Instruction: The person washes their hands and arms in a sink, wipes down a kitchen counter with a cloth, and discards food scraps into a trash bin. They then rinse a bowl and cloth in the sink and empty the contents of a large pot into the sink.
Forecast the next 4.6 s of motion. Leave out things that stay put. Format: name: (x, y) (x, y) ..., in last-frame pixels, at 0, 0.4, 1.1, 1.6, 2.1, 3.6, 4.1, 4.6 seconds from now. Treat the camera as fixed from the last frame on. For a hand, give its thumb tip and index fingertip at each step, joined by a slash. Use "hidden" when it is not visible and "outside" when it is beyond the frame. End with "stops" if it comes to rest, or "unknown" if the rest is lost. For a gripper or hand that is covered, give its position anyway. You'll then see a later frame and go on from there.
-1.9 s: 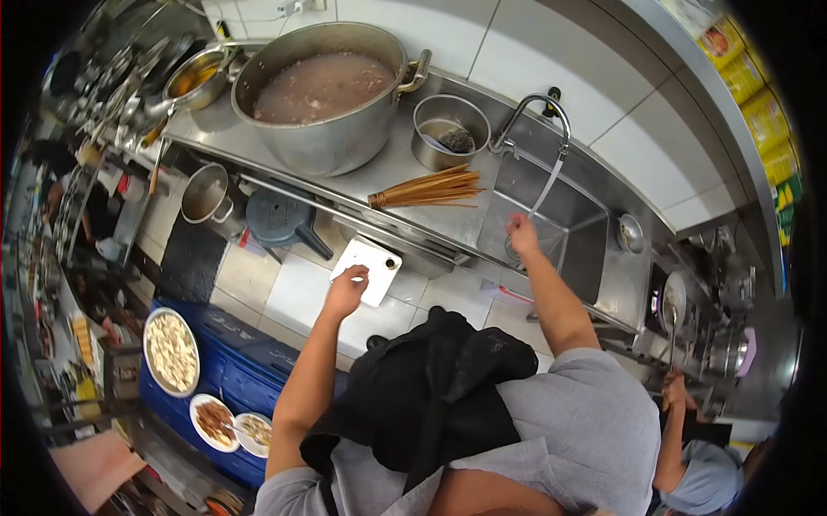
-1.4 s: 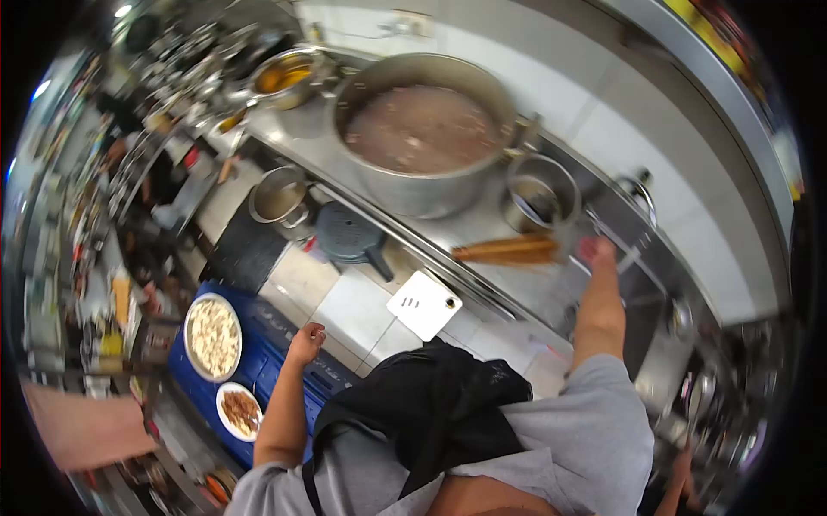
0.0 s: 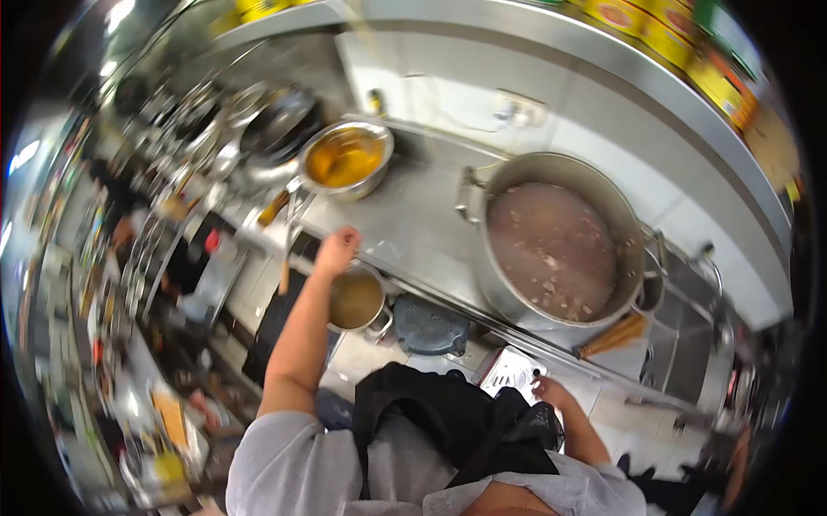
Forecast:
left hand: (357, 238)/(356, 239) (359, 160)/(353, 159) (377, 155)/(371, 168) (494, 311)/(483, 326) (710, 385)/(698, 398) (740, 304)/(744, 306) (748, 337)/(746, 334) (759, 327)/(762, 320)
right hand: (534, 392)/(533, 385) (488, 380)/(495, 374) (389, 185)/(377, 179) (487, 331)/(480, 320) (684, 399)/(689, 388) (739, 295)/(733, 296) (754, 317)/(746, 320) (761, 307)/(757, 310)

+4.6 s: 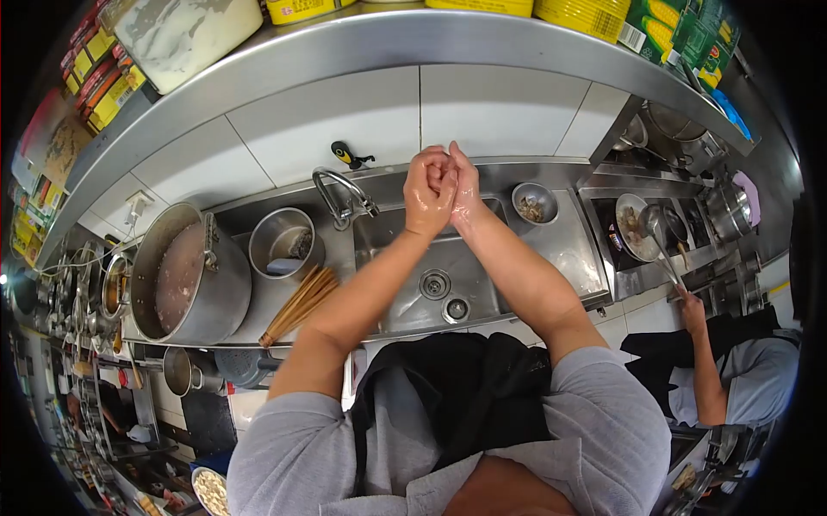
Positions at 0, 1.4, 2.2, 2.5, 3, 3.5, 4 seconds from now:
blue and green sponge: (283, 266) (283, 266) (283, 266) (283, 266) (283, 266) (283, 266) (302, 263)
left hand: (450, 172)/(443, 160) (423, 188)/(433, 189) (340, 258)/(344, 258) (347, 256)/(352, 261) (378, 217)/(397, 217) (354, 224)/(365, 227) (294, 267)/(296, 265)
right hand: (446, 142)/(427, 154) (404, 210)/(391, 197) (355, 229)/(355, 226) (342, 217)/(342, 223) (370, 225)/(376, 220) (354, 221)/(356, 229) (372, 271)/(374, 270)

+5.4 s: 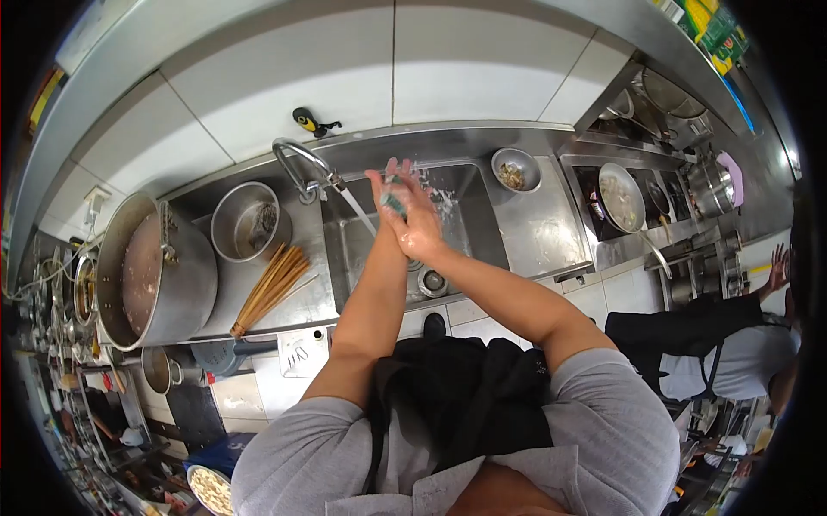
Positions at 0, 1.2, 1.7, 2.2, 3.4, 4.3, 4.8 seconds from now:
blue and green sponge: (394, 201) (400, 194) (416, 177) (380, 157) (442, 250) (430, 213) (430, 150)
left hand: (366, 177)/(403, 165) (436, 203)/(440, 185) (421, 180)/(419, 175) (353, 157)/(394, 143) (365, 195)/(366, 192) (419, 98)/(434, 100) (368, 141)/(409, 130)
right hand: (386, 208)/(389, 188) (384, 202)/(389, 195) (397, 152)/(383, 163) (365, 164)/(371, 146) (459, 277)/(454, 269) (418, 215)/(414, 191) (420, 141)/(420, 116)

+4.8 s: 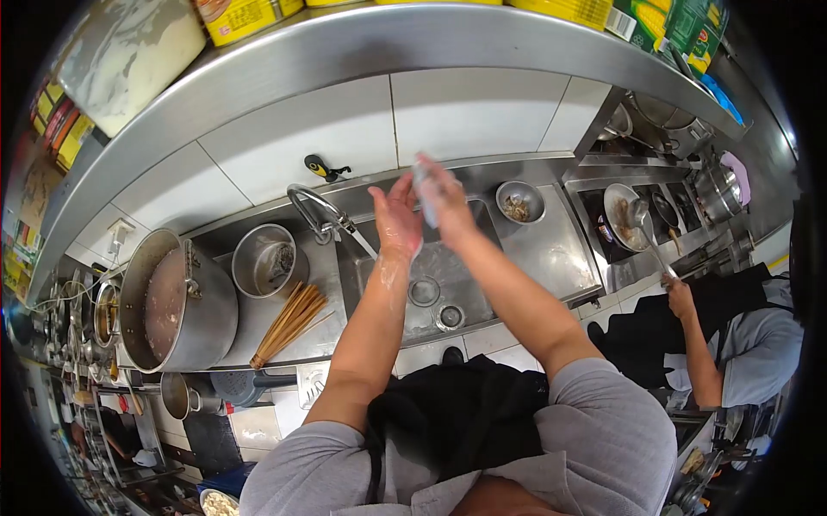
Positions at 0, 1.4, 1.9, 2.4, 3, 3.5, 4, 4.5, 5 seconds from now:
blue and green sponge: (426, 193) (422, 230) (427, 231) (419, 238) (401, 248) (384, 246) (268, 240) (265, 272) (265, 272)
left hand: (372, 186)/(410, 173) (392, 214)/(398, 212) (434, 236)/(437, 231) (394, 219)/(421, 207) (372, 233)/(385, 227) (352, 236)/(366, 238) (252, 233)/(236, 227) (396, 261)/(394, 256) (370, 215)/(382, 216)
right hand: (418, 184)/(417, 161) (426, 200)/(416, 203) (408, 272)/(405, 266) (396, 166)/(394, 169) (374, 216)/(379, 220) (361, 243)/(361, 242) (349, 241)/(353, 240) (315, 269)/(321, 270) (341, 227)/(346, 226)

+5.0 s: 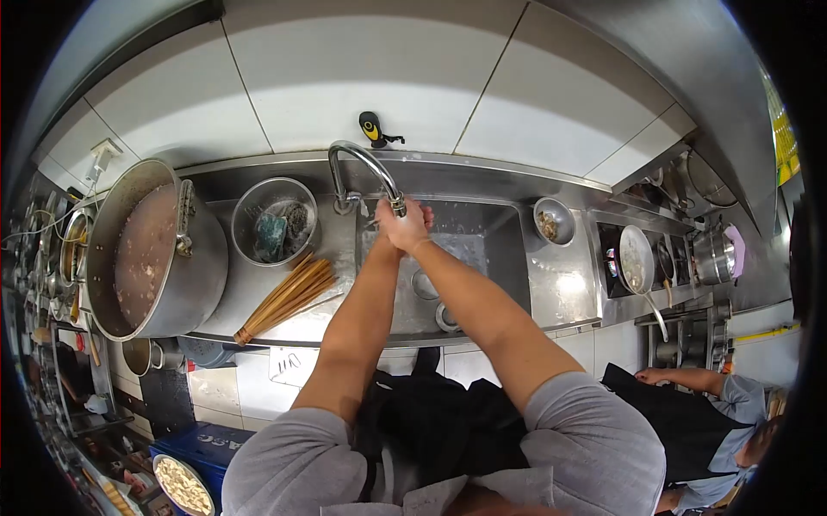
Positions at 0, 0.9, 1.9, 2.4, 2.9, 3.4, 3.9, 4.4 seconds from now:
left hand: (420, 200)/(430, 203) (404, 176)/(417, 178) (404, 214)/(407, 214) (393, 221)/(422, 227) (342, 296)/(346, 287) (292, 383)/(289, 376) (331, 474)/(332, 473) (371, 506)/(369, 505)
right hand: (384, 205)/(386, 205) (421, 269)/(414, 269) (403, 213)/(401, 210) (405, 222)/(401, 228) (385, 191)/(378, 193) (394, 189)/(381, 198) (390, 218)/(381, 226) (365, 193)/(360, 209)

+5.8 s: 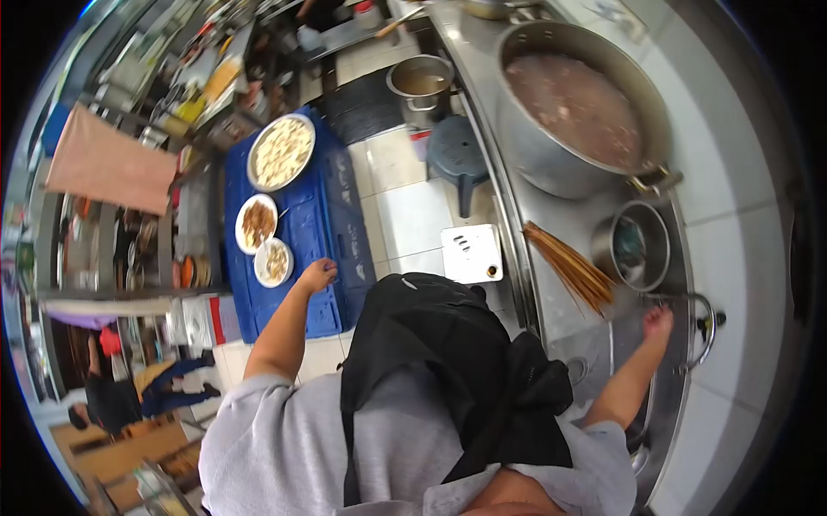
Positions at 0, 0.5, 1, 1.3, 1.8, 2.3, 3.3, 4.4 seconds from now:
left hand: (335, 271)/(335, 270) (326, 265)/(326, 263) (289, 233)/(291, 236) (297, 212)/(299, 215) (282, 140)/(283, 141) (250, 105)/(252, 107) (243, 75)/(243, 83) (230, 72)/(230, 76)
right hand: (665, 302)/(661, 304) (595, 353)/(592, 356) (515, 242)/(514, 245) (466, 187)/(467, 189) (404, 96)/(405, 98) (356, 35)/(359, 36) (284, 16)/(287, 18) (219, 67)/(221, 68)

